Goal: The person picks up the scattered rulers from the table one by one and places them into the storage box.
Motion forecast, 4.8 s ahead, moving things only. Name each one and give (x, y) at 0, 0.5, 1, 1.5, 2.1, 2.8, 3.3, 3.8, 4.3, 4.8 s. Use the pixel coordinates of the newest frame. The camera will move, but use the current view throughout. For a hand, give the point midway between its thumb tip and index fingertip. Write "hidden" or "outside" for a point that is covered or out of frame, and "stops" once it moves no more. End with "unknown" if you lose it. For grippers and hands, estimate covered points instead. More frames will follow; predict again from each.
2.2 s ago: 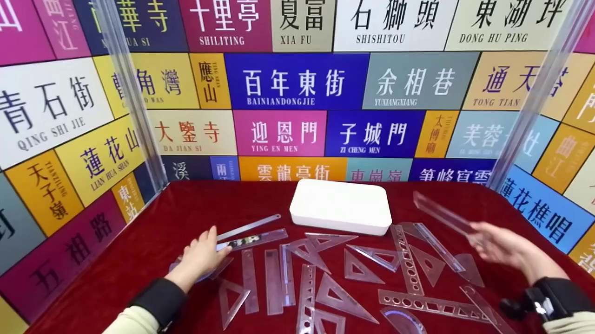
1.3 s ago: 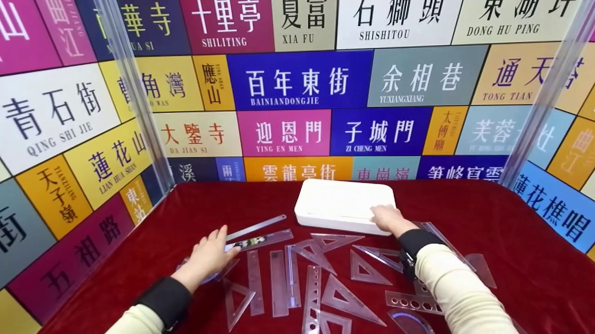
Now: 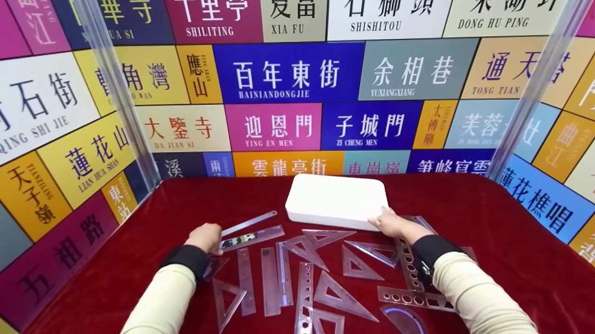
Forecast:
clear ruler with cartoon print: (242, 239) (242, 239) (237, 223) (330, 198) (342, 211) stops
steel ruler: (239, 226) (239, 226) (239, 226) (239, 226) (239, 226) (241, 227) (241, 227) (239, 228) (242, 197) (324, 200)
left hand: (224, 246) (227, 243) (219, 221) (305, 196) (325, 209) (223, 234) (226, 233) (211, 239) (216, 198) (295, 191)

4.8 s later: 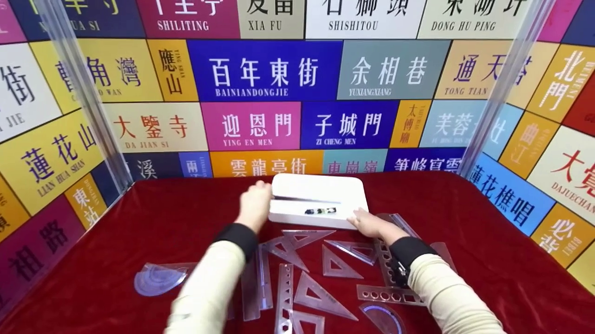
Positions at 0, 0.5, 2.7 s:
steel ruler: (303, 199) (316, 208) (320, 211)
left hand: (274, 191) (286, 200) (278, 203)
right hand: (356, 211) (356, 211) (431, 233)

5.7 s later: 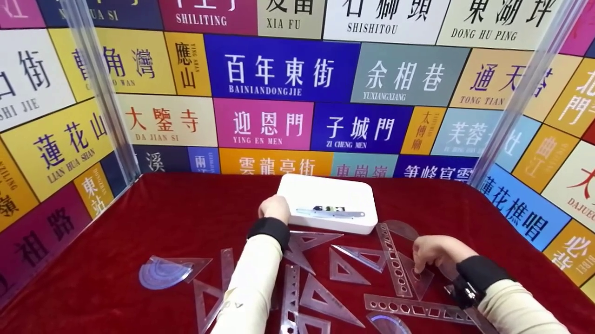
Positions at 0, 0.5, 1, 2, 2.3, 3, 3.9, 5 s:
clear set square with round hole: (417, 276) (409, 232) (353, 205) hidden hidden hidden hidden hidden
clear stencil ruler with shape cutouts: (394, 260) (394, 260) (394, 260) (394, 260) (393, 259) (401, 253) (326, 208) hidden
right hand: (422, 263) (419, 224) (370, 200) (386, 231) (395, 262) (406, 248) (336, 208) (402, 227)

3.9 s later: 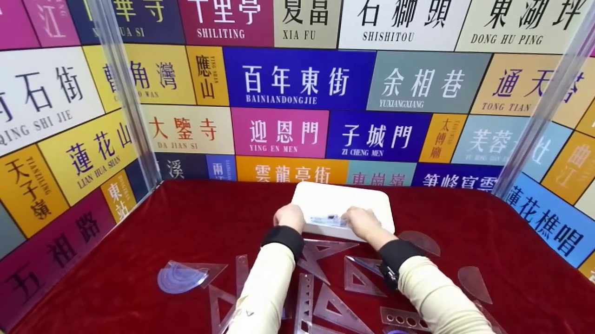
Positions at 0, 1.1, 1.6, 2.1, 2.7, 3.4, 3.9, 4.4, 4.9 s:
clear protractor: (421, 242) (415, 237) (414, 240) (410, 221) (344, 216) hidden hidden hidden hidden
right hand: (352, 217) (420, 238) (424, 237) (421, 212) (360, 218) (395, 215) stops

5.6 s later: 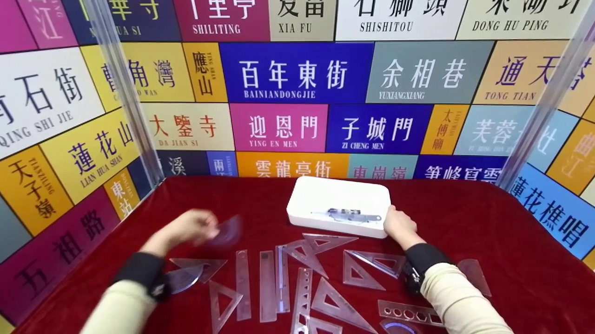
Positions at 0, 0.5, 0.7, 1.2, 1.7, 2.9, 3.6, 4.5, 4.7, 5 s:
bluish clear protractor: (223, 232) (314, 204) (317, 211) hidden hidden hidden hidden hidden hidden hidden
bluish clear protractor: (181, 279) (181, 279) (181, 279) (181, 279) (181, 279) (181, 258) (320, 202) hidden hidden hidden
left hand: (223, 229) (308, 202) (312, 206) (315, 211) (240, 232) (184, 247) (312, 199) (307, 211) stops

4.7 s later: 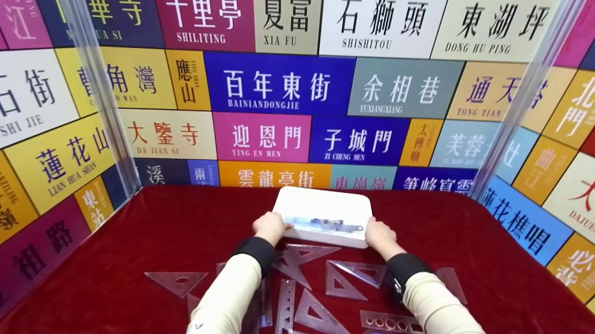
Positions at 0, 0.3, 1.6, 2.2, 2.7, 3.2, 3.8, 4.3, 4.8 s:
clear protractor: (451, 284) hidden (441, 272) (354, 223) (339, 224) hidden hidden hidden hidden
clear narrow set square with bluish edge: (364, 273) (364, 273) (364, 273) (364, 273) (364, 273) (364, 273) (363, 280) (363, 283) (360, 246)

